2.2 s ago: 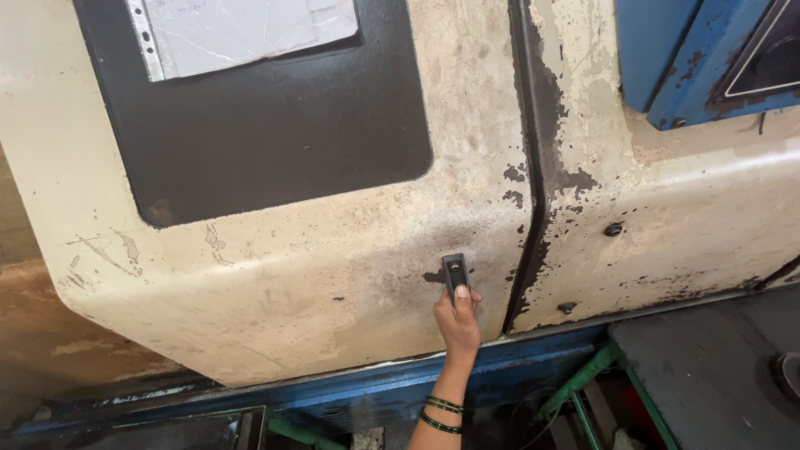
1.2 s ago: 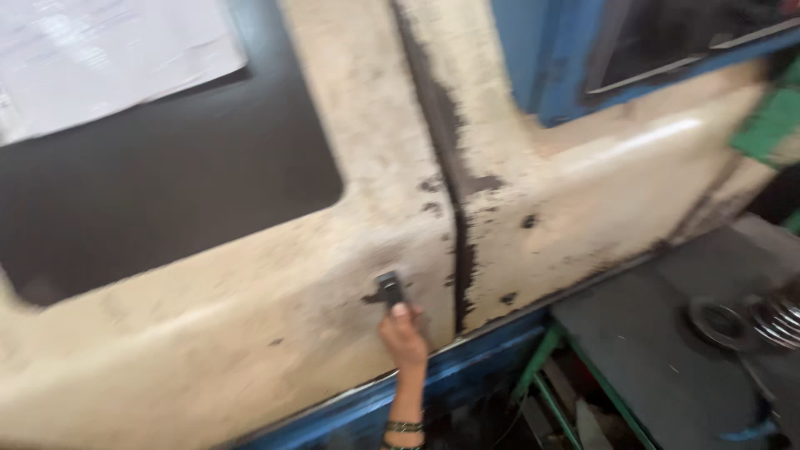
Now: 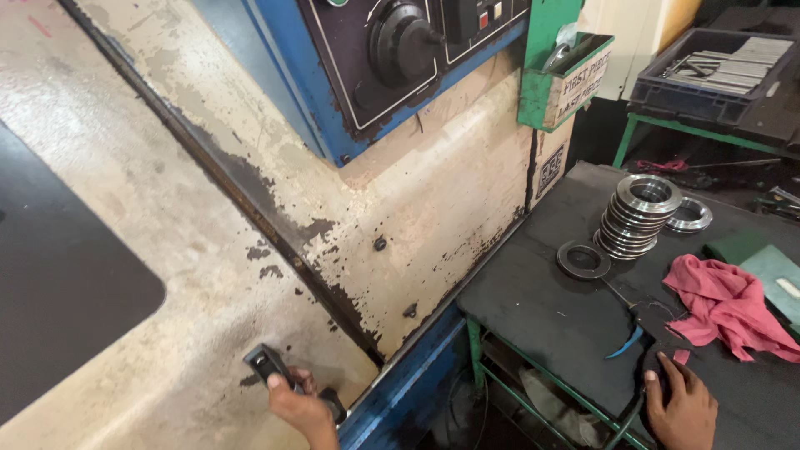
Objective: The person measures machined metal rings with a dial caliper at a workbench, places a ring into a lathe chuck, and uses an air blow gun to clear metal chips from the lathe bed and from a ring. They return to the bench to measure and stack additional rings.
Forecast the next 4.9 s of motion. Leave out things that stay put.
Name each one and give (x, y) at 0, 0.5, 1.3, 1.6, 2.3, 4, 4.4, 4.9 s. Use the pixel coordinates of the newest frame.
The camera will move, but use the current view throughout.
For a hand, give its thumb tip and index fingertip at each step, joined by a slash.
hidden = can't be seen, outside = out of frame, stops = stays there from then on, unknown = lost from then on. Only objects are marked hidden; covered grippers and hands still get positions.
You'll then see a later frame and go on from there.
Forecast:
cream sliding lathe door with window: (138, 288) (138, 288) (138, 288) (138, 288) (138, 288) (59, 388) outside outside
black air blow gun with blue trigger: (656, 335) (656, 335) (656, 335) (656, 335) (656, 335) hidden (498, 428) (302, 392)
left hand: (270, 378)/(304, 375) (268, 349)/(302, 358) (257, 341)/(299, 353) (257, 338)/(299, 351) (260, 340)/(302, 350) (308, 333)/(329, 358) (278, 404)/(291, 428) outside
right hand: (646, 369)/(660, 351) (628, 352)/(654, 338) (633, 364)/(652, 343) (631, 359)/(651, 337) (628, 352)/(650, 331) outside/(589, 409) outside/(495, 420) (323, 422)/(319, 408)

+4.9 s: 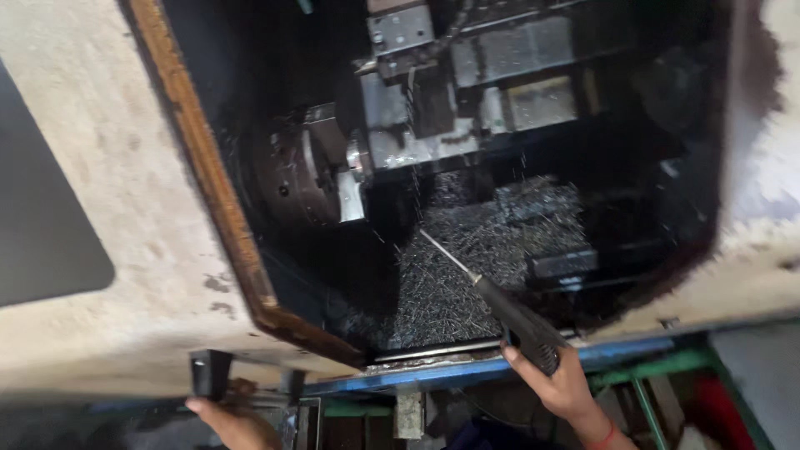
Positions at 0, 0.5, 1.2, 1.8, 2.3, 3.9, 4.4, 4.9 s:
cream sliding lathe door with window: (106, 238) (34, 247) (34, 247) (34, 247) (39, 247) hidden hidden (99, 331)
black air blow gun with blue trigger: (512, 319) (483, 294) (525, 278) (435, 230) (413, 180) outside stops
shiny machined metal ring: (359, 156) (359, 156) (432, 252) (262, 449) (215, 437) hidden hidden hidden
left hand: (196, 407)/(231, 382) (359, 233)/(358, 207) (416, 239)/(412, 237) (220, 385)/(208, 403) (179, 359)/(154, 386) unknown
right hand: (510, 353)/(508, 335) (488, 328)/(482, 318) (513, 310)/(511, 304) (433, 251)/(439, 253) (411, 207)/(418, 208) outside outside unknown

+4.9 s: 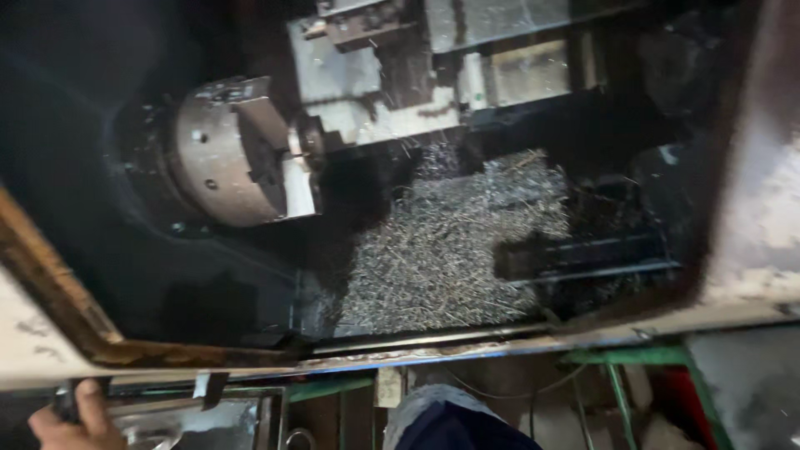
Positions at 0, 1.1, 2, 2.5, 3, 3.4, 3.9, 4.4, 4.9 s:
cream sliding lathe door with window: (38, 331) outside outside (122, 186) (288, 208) (369, 186) (297, 252) stops
shiny machined metal ring: hidden hidden (167, 428) (302, 425) (463, 423) (496, 401) (475, 371) (492, 371) (508, 395)
left hand: (87, 377)/(70, 405) (128, 410)/(113, 428) (88, 384)/(112, 381) (213, 308)/(213, 316) (459, 326)/(466, 333) (492, 314)/(493, 313) (506, 373)/(462, 357) (490, 359)/(490, 360) (474, 387)/(502, 367)

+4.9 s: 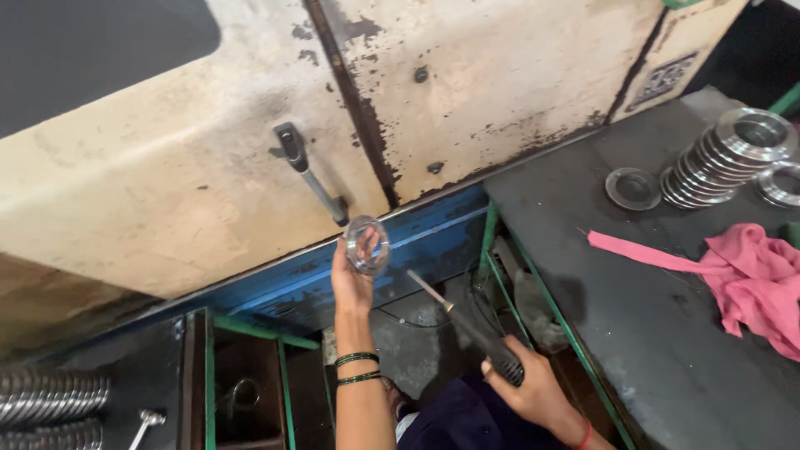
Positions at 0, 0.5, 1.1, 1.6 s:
shiny machined metal ring: (366, 245) (385, 256) (363, 258) (357, 264)
left hand: (337, 241)/(359, 228) (348, 241)/(383, 242) (329, 253)/(355, 250) (337, 253)/(349, 244)

